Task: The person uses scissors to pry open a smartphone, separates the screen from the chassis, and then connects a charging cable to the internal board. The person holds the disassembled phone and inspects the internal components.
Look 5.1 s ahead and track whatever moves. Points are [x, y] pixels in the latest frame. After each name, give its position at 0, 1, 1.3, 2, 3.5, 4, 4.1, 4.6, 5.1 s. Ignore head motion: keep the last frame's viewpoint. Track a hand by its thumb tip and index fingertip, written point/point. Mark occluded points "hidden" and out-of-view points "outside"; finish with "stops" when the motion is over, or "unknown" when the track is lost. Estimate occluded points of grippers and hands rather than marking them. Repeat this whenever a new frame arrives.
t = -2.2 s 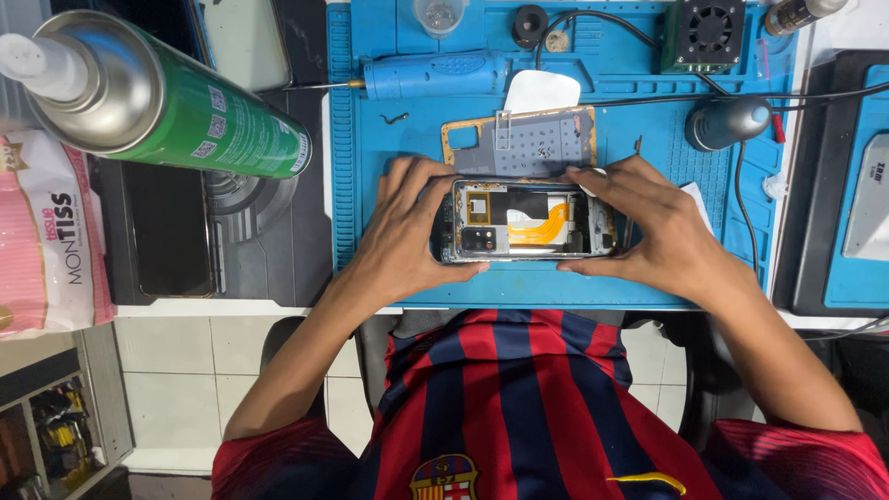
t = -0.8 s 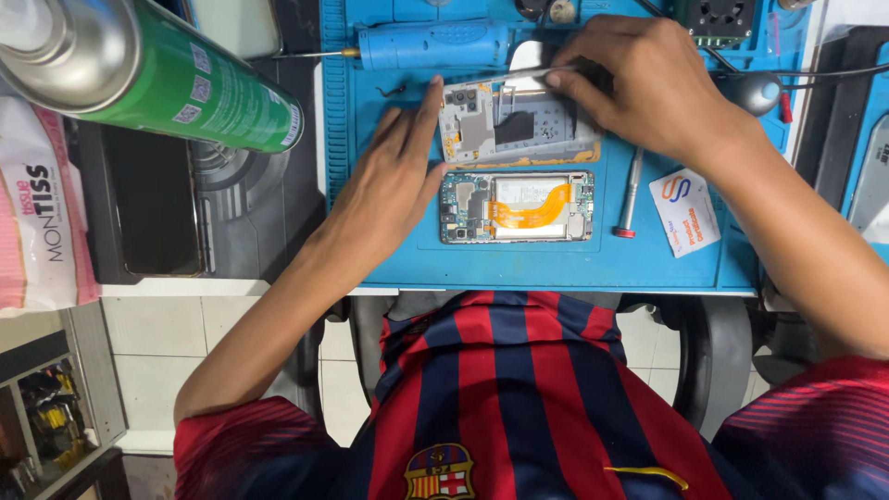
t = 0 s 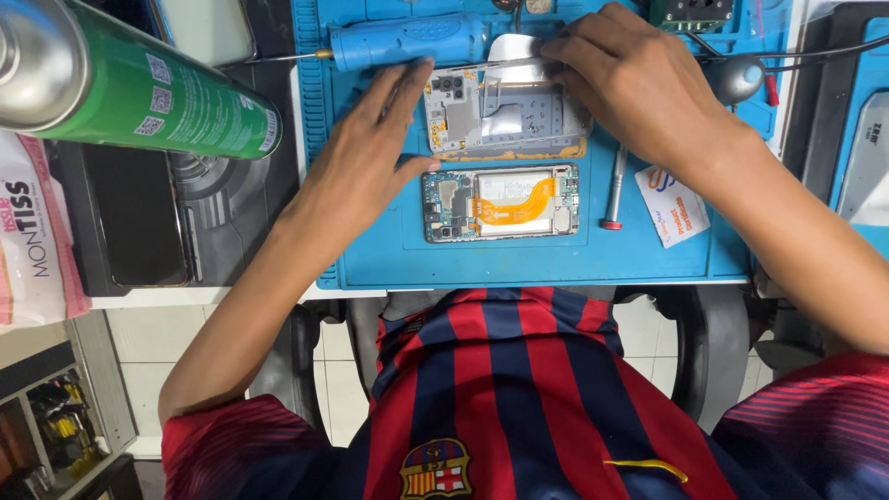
opened smartphone with orange flex cable: [500, 203] [500, 203] [500, 203] [501, 200] [545, 215] [572, 202] [581, 213] [551, 235] [532, 204]
small white pry pick: hidden hidden hidden hidden [611, 33] [605, 43] [606, 45] [595, 46] [595, 46]
left hand: [437, 168]/[424, 56] [437, 165]/[435, 50] [433, 166]/[434, 51] [448, 257]/[424, 155] [524, 292]/[523, 172] [592, 262]/[541, 122] [577, 249]/[549, 103] [472, 168]/[605, 164] [444, 191]/[568, 124]
right hand: [565, 82]/[560, 57] [570, 153]/[557, 57] [568, 153]/[559, 58] [648, 60]/[614, 29] [622, 35]/[618, 30] [615, 49]/[614, 42] [614, 49]/[612, 35] [679, 107]/[703, 67] [563, 236]/[572, 218]

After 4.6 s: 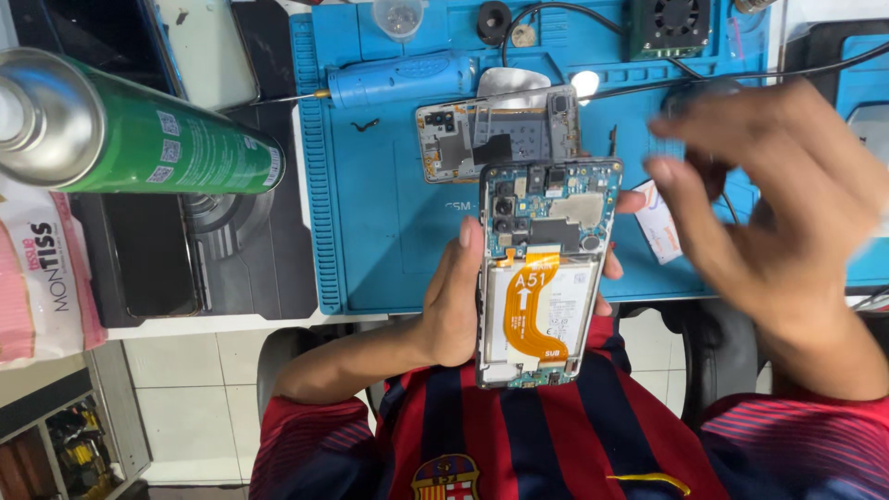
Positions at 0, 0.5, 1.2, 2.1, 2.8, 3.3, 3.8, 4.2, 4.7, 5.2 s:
opened smartphone with orange flex cable: [542, 271] [516, 243] [526, 221] [511, 249] [523, 232] [518, 231] [532, 214] [523, 221] [527, 212] [535, 212]
left hand: [462, 215]/[589, 204] [434, 243]/[551, 172] [446, 290]/[526, 163] [423, 248]/[539, 168] [475, 237]/[546, 161] [465, 236]/[547, 155] [496, 237]/[550, 159] [470, 249]/[543, 156] [486, 240]/[544, 159] [492, 248]/[546, 159]
right hand: [655, 154]/[672, 122] [551, 275]/[557, 261] [507, 286]/[514, 259] [531, 262]/[540, 235] [547, 234]/[540, 211] [536, 242]/[553, 236] [555, 230]/[533, 211] [540, 258]/[541, 233] [544, 240]/[525, 221] [550, 246]/[536, 224]

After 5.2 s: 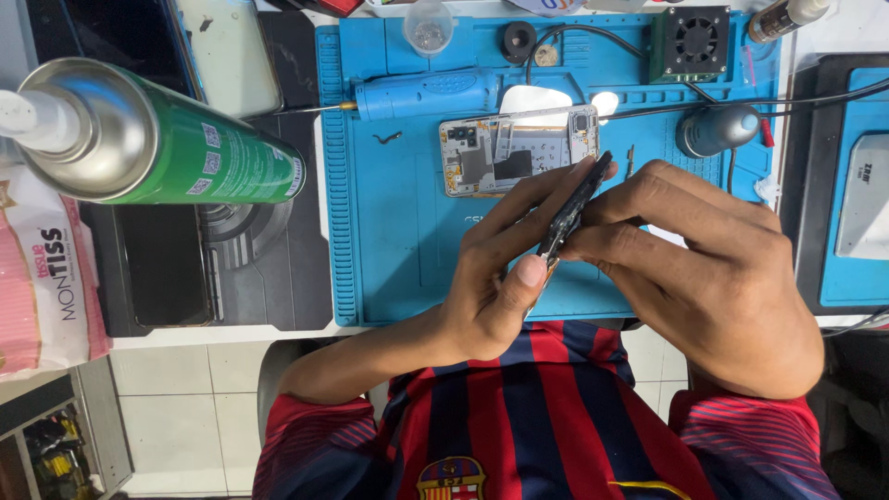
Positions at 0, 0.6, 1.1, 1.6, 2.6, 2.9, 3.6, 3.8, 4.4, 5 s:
opened smartphone with orange flex cable: [567, 225] [555, 253] [557, 267] [558, 282] [562, 292] [562, 291] [488, 234] [482, 233] [477, 245] [458, 267]
left hand: [536, 262]/[582, 174] [515, 257]/[585, 183] [487, 237]/[589, 199] [489, 265]/[585, 221] [555, 304]/[606, 253] [553, 305]/[599, 252] [425, 174]/[525, 162] [424, 205]/[503, 155] [572, 355]/[510, 177] [545, 339]/[569, 216]
right hand: [585, 259]/[575, 238] [590, 294]/[602, 275] [588, 360]/[615, 348] [584, 414]/[600, 381] [561, 408]/[586, 372] [567, 385]/[595, 355] [569, 356]/[588, 302] [569, 347]/[591, 302] [641, 255]/[665, 207] [631, 284]/[661, 219]

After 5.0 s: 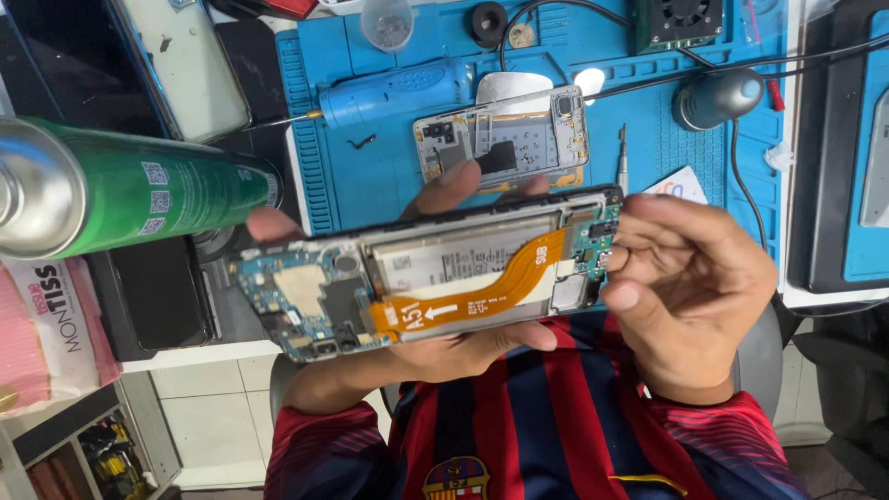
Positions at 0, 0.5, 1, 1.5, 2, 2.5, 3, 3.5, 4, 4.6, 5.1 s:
opened smartphone with orange flex cable: [433, 275] [445, 298] [446, 288] [463, 261] [466, 259] [468, 258] [471, 257] [468, 268] [469, 266] [483, 256] [484, 254]
left hand: [524, 346]/[542, 213] [491, 218]/[567, 254] [499, 218]/[561, 251] [534, 341]/[425, 196] [529, 339]/[410, 186] [534, 355]/[376, 183] [540, 354]/[396, 183] [551, 354]/[430, 186] [546, 354]/[421, 187] [558, 345]/[498, 196] [551, 347]/[470, 175]
right hand: [616, 278]/[648, 204] [611, 297]/[656, 228] [602, 302]/[661, 231] [594, 302]/[672, 223] [599, 298]/[669, 224] [594, 300]/[672, 221] [599, 307]/[674, 217] [601, 298]/[673, 218] [597, 298]/[674, 215] [613, 295]/[682, 217] [615, 303]/[686, 222]

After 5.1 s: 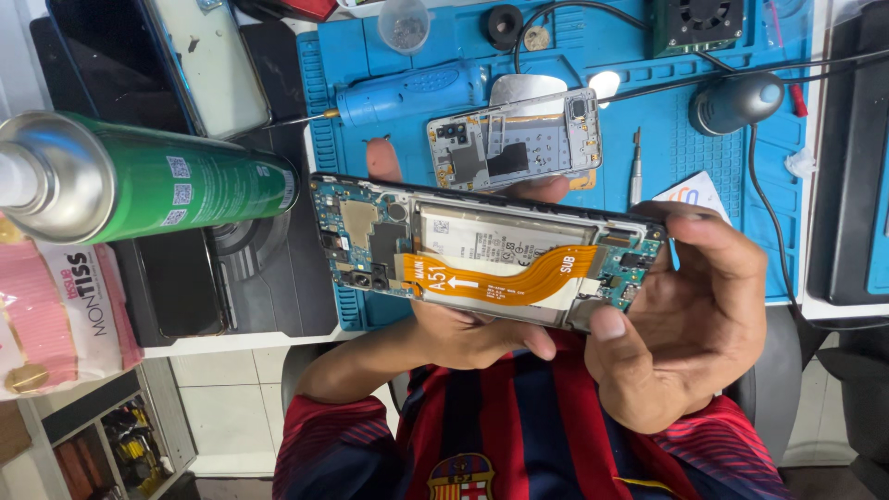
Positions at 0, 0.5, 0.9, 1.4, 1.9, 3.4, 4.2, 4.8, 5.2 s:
opened smartphone with orange flex cable: [483, 253] [482, 253] [479, 255] [477, 255] [476, 256] [476, 267] [493, 233] [454, 288] [450, 300]
left hand: [550, 348]/[470, 175] [538, 342]/[386, 162] [538, 340]/[388, 160] [534, 340]/[384, 165] [539, 341]/[390, 169] [542, 348]/[451, 183] [509, 343]/[434, 124] [354, 233]/[514, 218] [349, 253]/[509, 222]
right hand: [613, 306]/[687, 225] [608, 305]/[686, 234] [596, 304]/[685, 230] [594, 301]/[679, 235] [594, 298]/[677, 237] [594, 313]/[683, 234] [577, 343]/[673, 250] [585, 293]/[619, 278] [582, 292]/[613, 281]

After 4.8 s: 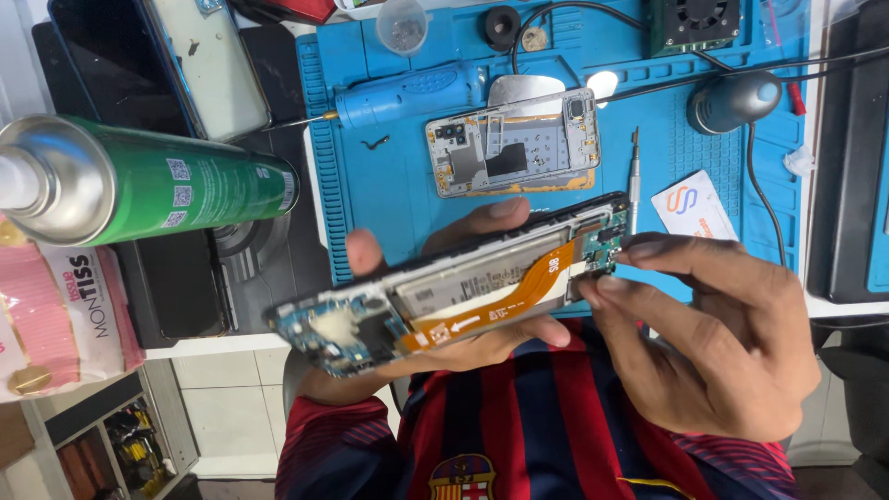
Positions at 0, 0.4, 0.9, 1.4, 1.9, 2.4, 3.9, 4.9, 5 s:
opened smartphone with orange flex cable: [458, 287] [455, 300] [451, 297] [451, 296] [448, 293] [447, 287] [448, 275] stops
left hand: [358, 233]/[518, 217] [353, 253]/[513, 221] [354, 250]/[502, 229] [349, 249]/[503, 225] [342, 246]/[500, 220] [342, 234]/[499, 216] [555, 336]/[523, 236] [549, 328]/[489, 220] [554, 327]/[468, 205]
right hand: [590, 291]/[624, 277] [587, 291]/[618, 279] [583, 290]/[594, 283] [585, 288]/[593, 281] [582, 285]/[591, 282] [579, 286]/[587, 284] [579, 281]/[592, 281] stops

